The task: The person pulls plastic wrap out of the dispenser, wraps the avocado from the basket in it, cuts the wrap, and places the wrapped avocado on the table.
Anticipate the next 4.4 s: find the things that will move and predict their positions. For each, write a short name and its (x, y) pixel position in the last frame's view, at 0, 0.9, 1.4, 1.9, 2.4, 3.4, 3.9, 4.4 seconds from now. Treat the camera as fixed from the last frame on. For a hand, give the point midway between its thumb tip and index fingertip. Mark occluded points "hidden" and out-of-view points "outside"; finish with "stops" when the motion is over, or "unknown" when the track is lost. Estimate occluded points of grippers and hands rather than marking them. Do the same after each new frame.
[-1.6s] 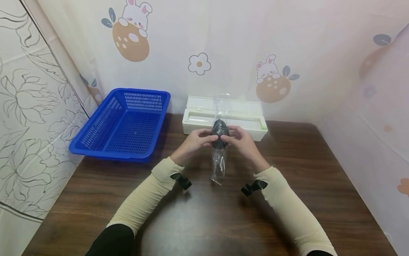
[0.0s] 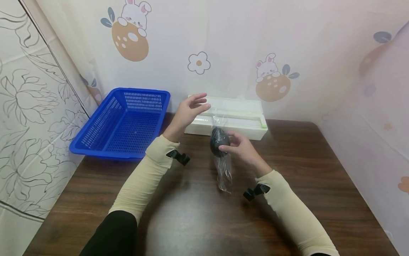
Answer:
dark green avocado: (220, 142) (218, 143) (220, 143) (222, 143) (224, 142) (229, 131) stops
clear plastic wrap sheet: (221, 149) (220, 150) (221, 150) (224, 150) (226, 150) (229, 145) stops
left hand: (215, 99) (222, 106) (217, 110) (216, 111) (216, 115) (221, 124) (223, 129) (226, 130)
right hand: (228, 141) (227, 141) (227, 143) (230, 143) (231, 141) (238, 131) stops

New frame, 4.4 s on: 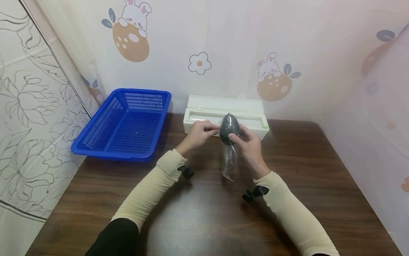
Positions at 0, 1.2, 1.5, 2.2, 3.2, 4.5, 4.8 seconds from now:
dark green avocado: (229, 129) (228, 128) (227, 126) (226, 127) (223, 128) (219, 128) (218, 130)
clear plastic wrap sheet: (229, 143) (226, 141) (225, 140) (225, 140) (223, 141) (220, 141) (217, 142)
left hand: (226, 130) (224, 131) (222, 128) (222, 118) (223, 124) (222, 126) (222, 129)
right hand: (238, 129) (236, 128) (235, 127) (234, 127) (230, 128) (227, 129) (226, 130)

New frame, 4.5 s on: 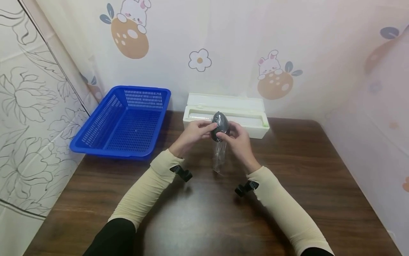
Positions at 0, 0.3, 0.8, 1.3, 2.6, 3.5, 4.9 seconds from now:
dark green avocado: (220, 127) (218, 128) (215, 126) (216, 127) (210, 120) (208, 121) (219, 135)
clear plastic wrap sheet: (220, 140) (217, 141) (214, 140) (214, 140) (215, 133) (216, 131) (221, 136)
left hand: (223, 125) (222, 127) (219, 125) (220, 125) (214, 118) (211, 119) (221, 132)
right hand: (227, 127) (227, 128) (233, 122) (226, 126) (225, 142) (232, 143) (236, 134)

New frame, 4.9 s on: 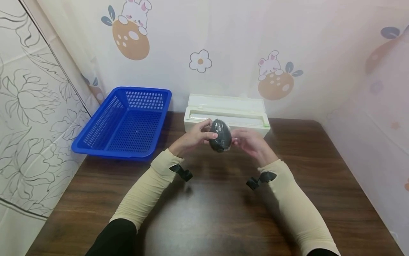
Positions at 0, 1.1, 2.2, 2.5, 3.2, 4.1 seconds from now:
dark green avocado: (220, 135) (222, 144) (219, 134) (221, 134) (222, 136) (218, 134)
left hand: (221, 133) (228, 144) (223, 132) (222, 126) stops

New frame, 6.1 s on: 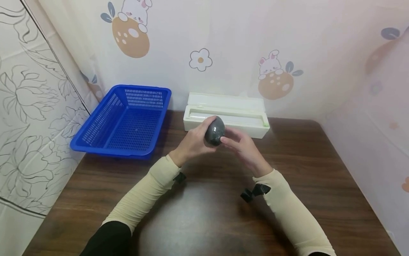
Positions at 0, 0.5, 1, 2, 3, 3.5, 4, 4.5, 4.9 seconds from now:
dark green avocado: (215, 132) (219, 131) (219, 132) (217, 137) (220, 136) (220, 135) (220, 137) stops
clear plastic wrap sheet: (215, 132) (219, 131) (219, 132) (217, 137) (220, 136) (220, 135) (220, 137) stops
right hand: (227, 133) (231, 134) (233, 131) (230, 137) (230, 139) (230, 136) (231, 138) stops

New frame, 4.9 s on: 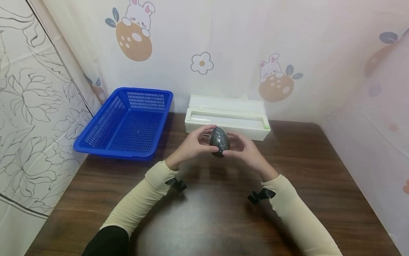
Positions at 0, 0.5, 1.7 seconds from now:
dark green avocado: (219, 142) (218, 145) (217, 155)
clear plastic wrap sheet: (219, 142) (218, 145) (217, 155)
left hand: (223, 137) (223, 140) (221, 151)
right hand: (230, 142) (230, 147) (227, 155)

